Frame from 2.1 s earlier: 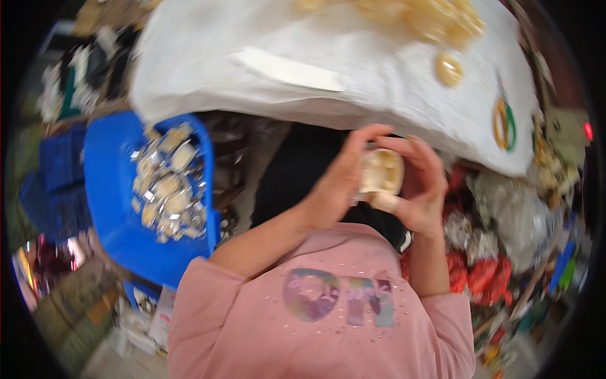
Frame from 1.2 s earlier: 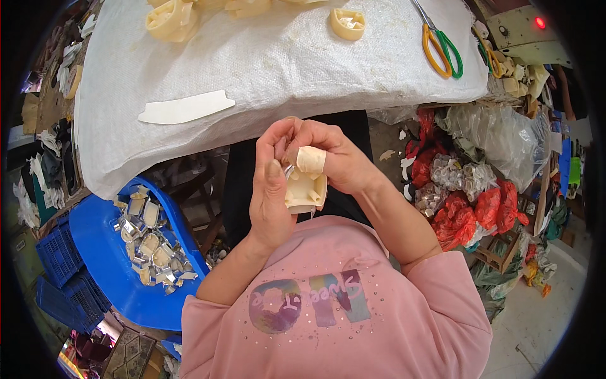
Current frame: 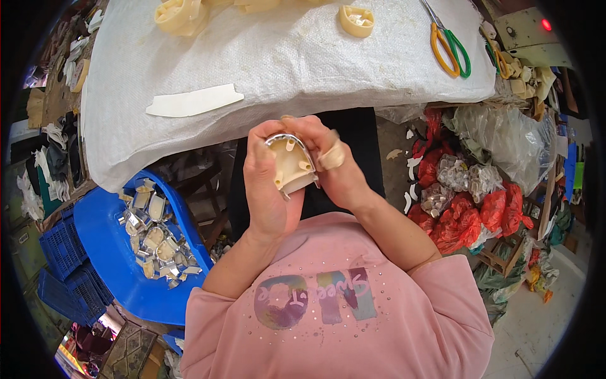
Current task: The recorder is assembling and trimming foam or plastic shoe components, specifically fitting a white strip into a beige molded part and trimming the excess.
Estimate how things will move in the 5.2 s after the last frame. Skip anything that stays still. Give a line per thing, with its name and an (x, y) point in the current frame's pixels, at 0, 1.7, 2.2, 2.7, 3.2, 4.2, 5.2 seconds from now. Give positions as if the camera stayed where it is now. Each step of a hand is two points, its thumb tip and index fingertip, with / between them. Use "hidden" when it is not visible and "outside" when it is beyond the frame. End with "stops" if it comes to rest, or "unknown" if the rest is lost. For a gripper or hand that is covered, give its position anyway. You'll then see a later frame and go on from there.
beige shoe heel with silver wrap: (291, 164) (305, 162) (309, 150) (301, 138) (302, 134) (280, 139) (284, 113)
scissors with green and orange handles: (442, 34) (442, 34) (442, 34) (442, 34) (442, 34) (442, 34) (432, 80)
left hand: (250, 139)/(277, 124) (308, 173)/(298, 132) (318, 157)/(289, 129) (314, 141)/(283, 119) (320, 150)/(287, 106) (283, 169)/(278, 103) (294, 138)/(277, 87)
right hand: (310, 147)/(279, 127) (315, 130)/(307, 131) (323, 119)/(300, 118) (305, 143)/(305, 102) (325, 119)/(309, 94) (319, 143)/(318, 127) (414, 95)/(440, 60)

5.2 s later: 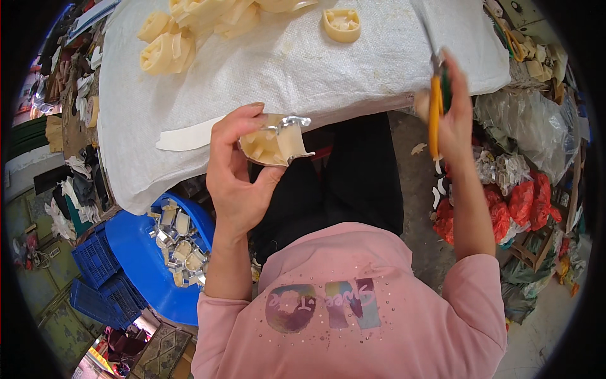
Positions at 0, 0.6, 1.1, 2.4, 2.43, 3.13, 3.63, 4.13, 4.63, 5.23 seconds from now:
beige shoe heel with silver wrap: (274, 141) (272, 150) (278, 156) (293, 94) (293, 93) (287, 95) (286, 94) (282, 92) (289, 92) (290, 92)
scissors with green and orange handles: (437, 78) (356, 198) (354, 200) (442, 85) (442, 75) (376, 35) (420, 51) (388, 78) (390, 67) (348, 37)
left hand: (289, 163)/(261, 118) (286, 167)/(256, 131) (291, 173)/(261, 135) (288, 114)/(283, 75) (289, 113)/(287, 75) (287, 119)/(283, 76) (287, 117)/(280, 77) (285, 115)/(278, 75) (292, 113)/(282, 75) (289, 112)/(282, 73)
right hand: (419, 97)/(442, 54) (352, 225)/(344, 184) (341, 232)/(334, 197) (429, 115)/(412, 64) (435, 107)/(414, 51) (356, 39)/(354, 21) (406, 48)/(403, 29) (377, 82)/(372, 49) (368, 78)/(363, 40) (333, 36)/(330, 8)

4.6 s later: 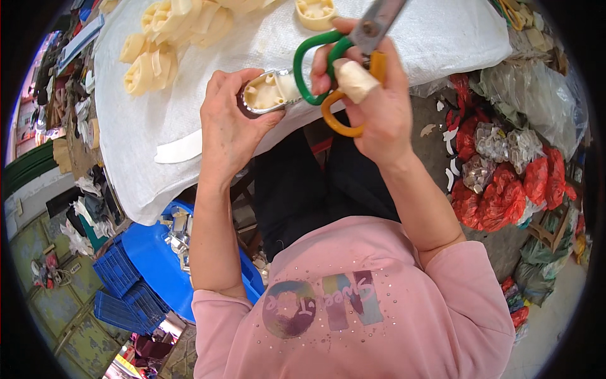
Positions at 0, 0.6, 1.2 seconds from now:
scissors with green and orange handles: (357, 52) (314, 26) (358, 17)
right hand: (339, 68)/(328, 26) (293, 29)/outside (339, 34)/(332, 1)

